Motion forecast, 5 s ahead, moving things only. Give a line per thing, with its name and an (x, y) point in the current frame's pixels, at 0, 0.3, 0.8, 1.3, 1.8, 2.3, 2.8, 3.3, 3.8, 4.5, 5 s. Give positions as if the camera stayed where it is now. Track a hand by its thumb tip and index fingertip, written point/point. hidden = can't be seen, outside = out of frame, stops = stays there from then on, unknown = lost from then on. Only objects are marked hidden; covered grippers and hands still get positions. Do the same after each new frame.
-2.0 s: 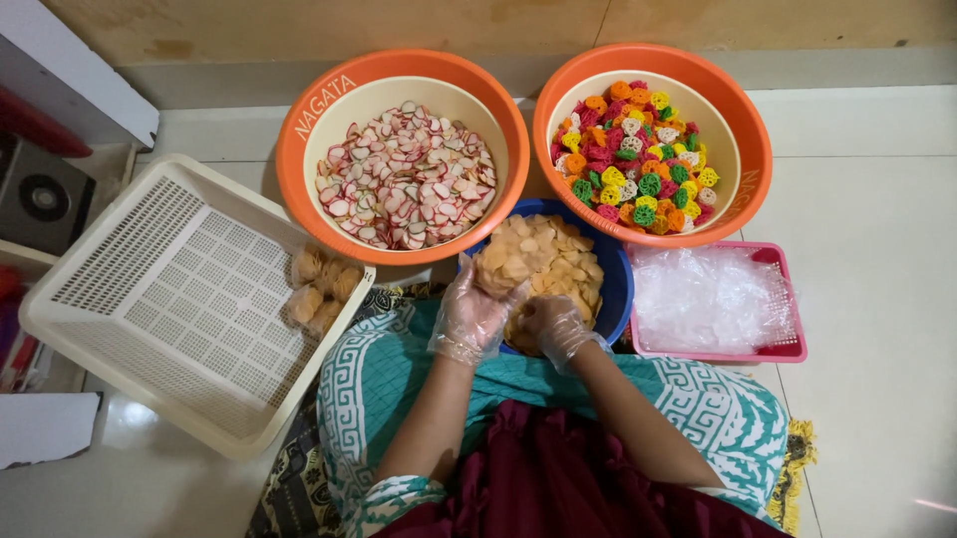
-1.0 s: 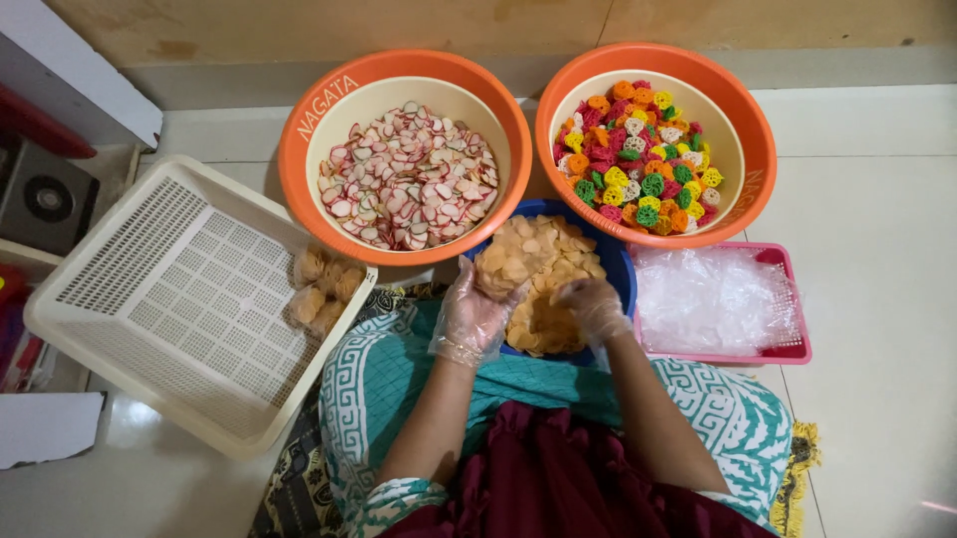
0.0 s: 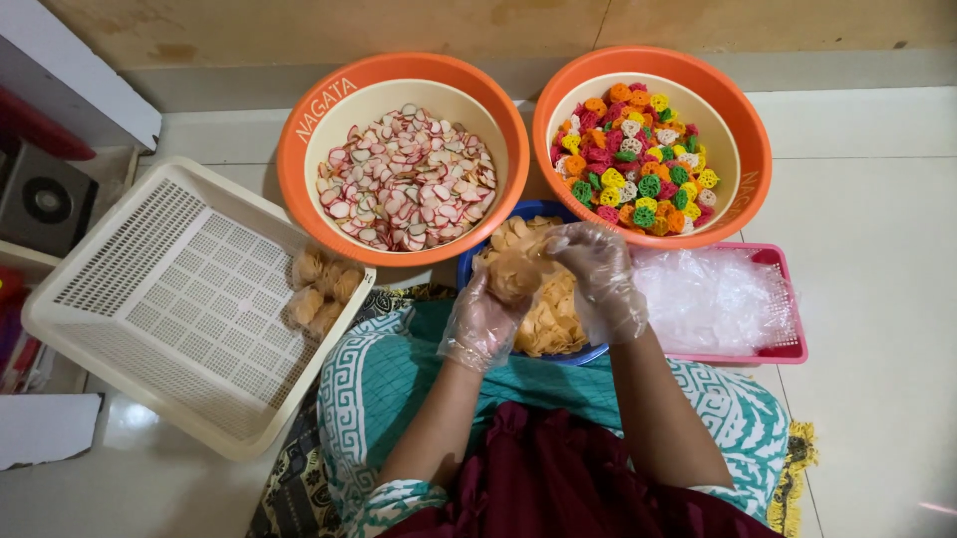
clear plastic bag of tan crackers: (513, 276) (516, 275) (505, 264) (498, 265) (499, 263) (501, 263) (505, 265) (511, 267) (512, 273) (506, 263) (505, 258)
left hand: (482, 259)/(505, 260) (485, 256)/(511, 261) (468, 253)/(495, 253) (459, 250)/(485, 250) (458, 249)/(485, 250) (458, 252)/(484, 252) (467, 250)/(492, 250) (476, 253)/(498, 255) (484, 258)/(508, 259) (469, 253)/(493, 252) (467, 248)/(491, 249)
right hand: (529, 250)/(538, 235) (526, 264)/(524, 250) (564, 223)/(572, 218) (492, 324)/(506, 280) (509, 328)/(513, 321) (554, 307)/(551, 305) (583, 212)/(588, 214) (534, 257)/(531, 253) (534, 252)/(526, 244) (527, 316)/(537, 304) (538, 311)/(543, 310)

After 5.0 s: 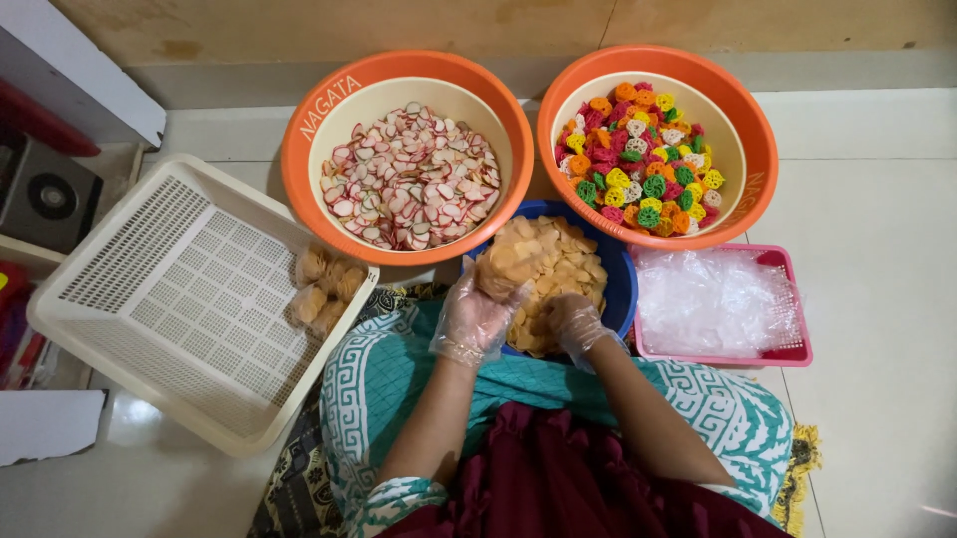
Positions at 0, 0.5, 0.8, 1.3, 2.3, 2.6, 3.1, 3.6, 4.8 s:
clear plastic bag of tan crackers: (508, 260) (508, 261) (510, 263) (514, 268) (505, 261) (507, 260) (505, 260) (506, 263) (531, 245)
left hand: (470, 250)/(494, 251) (470, 253)/(493, 254) (475, 254)/(497, 253) (480, 254)/(504, 256) (469, 252)/(495, 252) (471, 252)/(494, 251) (471, 253)/(492, 252) (474, 253)/(493, 252) (507, 233)/(526, 234)
right hand: (541, 312)/(546, 312) (568, 269)/(566, 273) (610, 217)/(624, 208) (534, 230)/(542, 223) (548, 256)/(553, 247) (518, 332)/(531, 305) (551, 315)/(553, 323) (559, 302)/(562, 306) (549, 218)/(547, 212)

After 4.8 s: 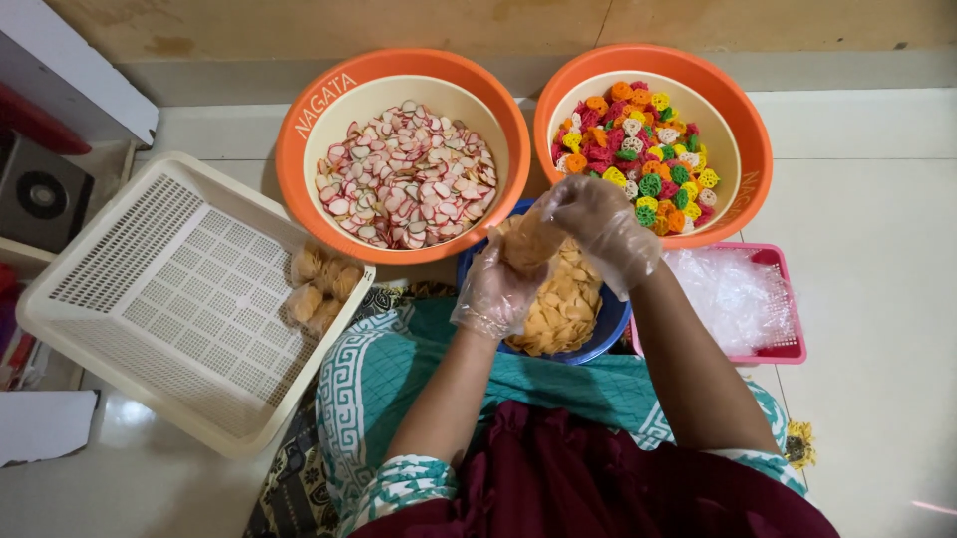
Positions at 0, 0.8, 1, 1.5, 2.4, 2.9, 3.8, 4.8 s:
clear plastic bag of tan crackers: (528, 241) (511, 239) (514, 240) (514, 242) (521, 246) (525, 245) (544, 238) (550, 250)
left hand: (503, 229)/(523, 230) (475, 230)/(498, 226) (478, 230)/(501, 225) (480, 231)/(501, 226) (492, 235)/(513, 233) (495, 236)/(518, 233) (510, 216)/(520, 213) (544, 219)/(540, 243)
right hand: (546, 214)/(544, 208) (553, 255)/(557, 239) (531, 276)/(535, 272) (537, 292)/(537, 292) (532, 207)/(529, 201) (542, 193)/(532, 186) (562, 202)/(536, 196) (571, 220)/(553, 229)

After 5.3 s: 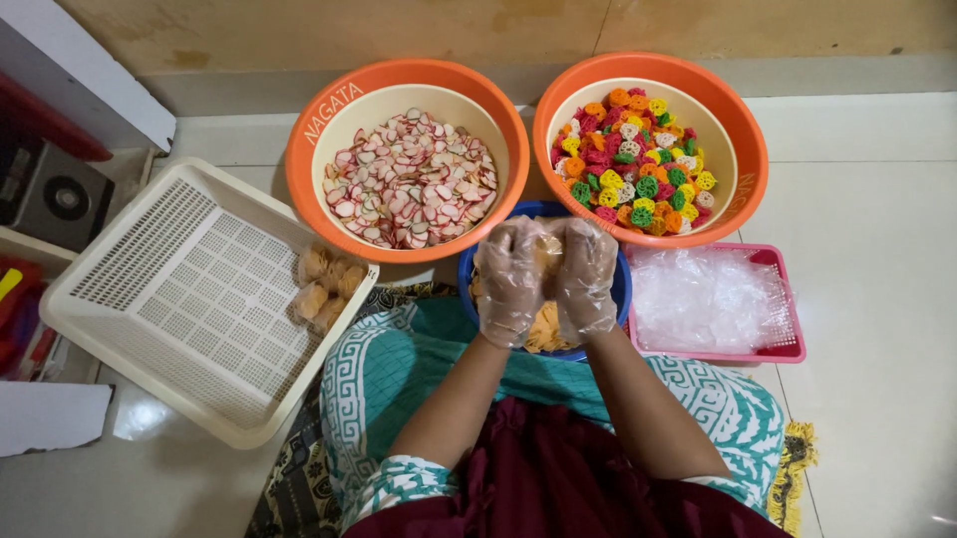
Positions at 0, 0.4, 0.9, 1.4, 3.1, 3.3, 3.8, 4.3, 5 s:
clear plastic bag of tan crackers: (547, 251) (521, 264) (362, 256) (276, 297) (306, 299) (323, 304) (298, 293) stops
left hand: (538, 222)/(536, 247) (502, 225)/(502, 245) (339, 248)/(339, 255) (238, 298)/(242, 301) (306, 288)/(303, 282) (300, 283)/(294, 280) (445, 216)/(423, 189) (684, 285)/(696, 247) (697, 225)/(710, 207)
right hand: (556, 220)/(542, 236) (512, 229)/(514, 218) (391, 234)/(383, 230) (311, 270)/(313, 270) (270, 262)/(268, 254) (285, 254)/(279, 245) (530, 196)/(519, 172) (702, 279)/(724, 232) (703, 246)/(702, 220)

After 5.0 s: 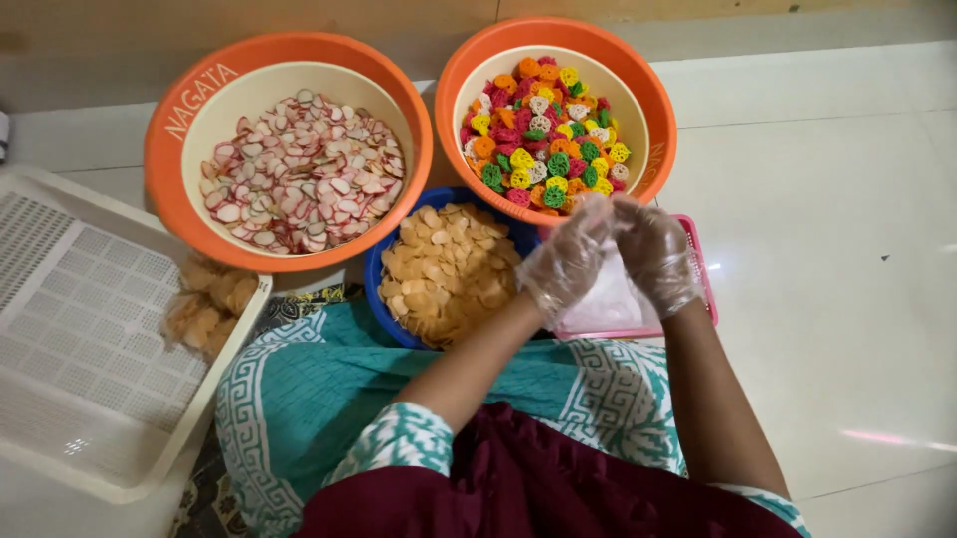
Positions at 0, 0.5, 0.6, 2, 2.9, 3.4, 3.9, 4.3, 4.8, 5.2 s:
clear plastic bag: (610, 239) (430, 264) (423, 268) (428, 274) (416, 274) (408, 269) (405, 269) (403, 269) (404, 271) (426, 257)
left hand: (596, 214)/(609, 194) (423, 252)/(405, 230) (411, 253)/(387, 238) (441, 272)/(434, 262) (420, 249)/(404, 261) (415, 241)/(401, 254) (403, 242)/(393, 256) (392, 242)/(387, 258) (387, 242)/(386, 259) (403, 228)/(385, 233)
right hand: (609, 232)/(606, 206) (447, 258)/(449, 228) (438, 274)/(439, 242) (408, 271)/(413, 268) (432, 255)/(437, 256) (436, 311)/(455, 296) (425, 323)/(449, 304) (476, 317)/(474, 310) (438, 238)/(445, 234) (431, 230)/(425, 221)

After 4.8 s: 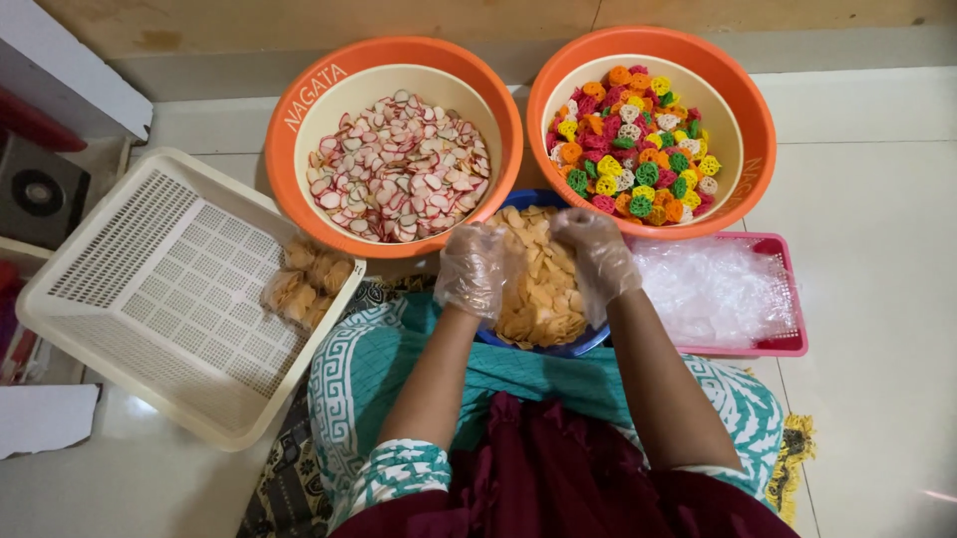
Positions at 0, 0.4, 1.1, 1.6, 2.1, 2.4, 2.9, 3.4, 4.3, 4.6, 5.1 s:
clear plastic bag: (505, 260) (520, 250) (521, 247) (522, 248) (517, 258) (518, 258) (506, 244) (498, 251) (481, 257) (480, 262) (491, 261)
left hand: (493, 231)/(489, 247) (504, 219)/(485, 223) (504, 221)/(495, 240) (524, 222)/(518, 238) (493, 226)/(507, 245) (504, 240)/(512, 242) (483, 228)/(500, 230) (461, 224)/(490, 238) (442, 232)/(473, 241) (438, 231)/(468, 243) (456, 234)/(481, 250)
right hand: (538, 231)/(543, 229) (526, 224)/(521, 215) (518, 228)/(510, 217) (522, 256)/(531, 250) (533, 259)/(535, 244) (532, 243)/(528, 241) (534, 250)/(528, 249) (557, 210)/(548, 204) (528, 286)/(532, 282) (544, 277)/(544, 273) (558, 241)/(559, 222)

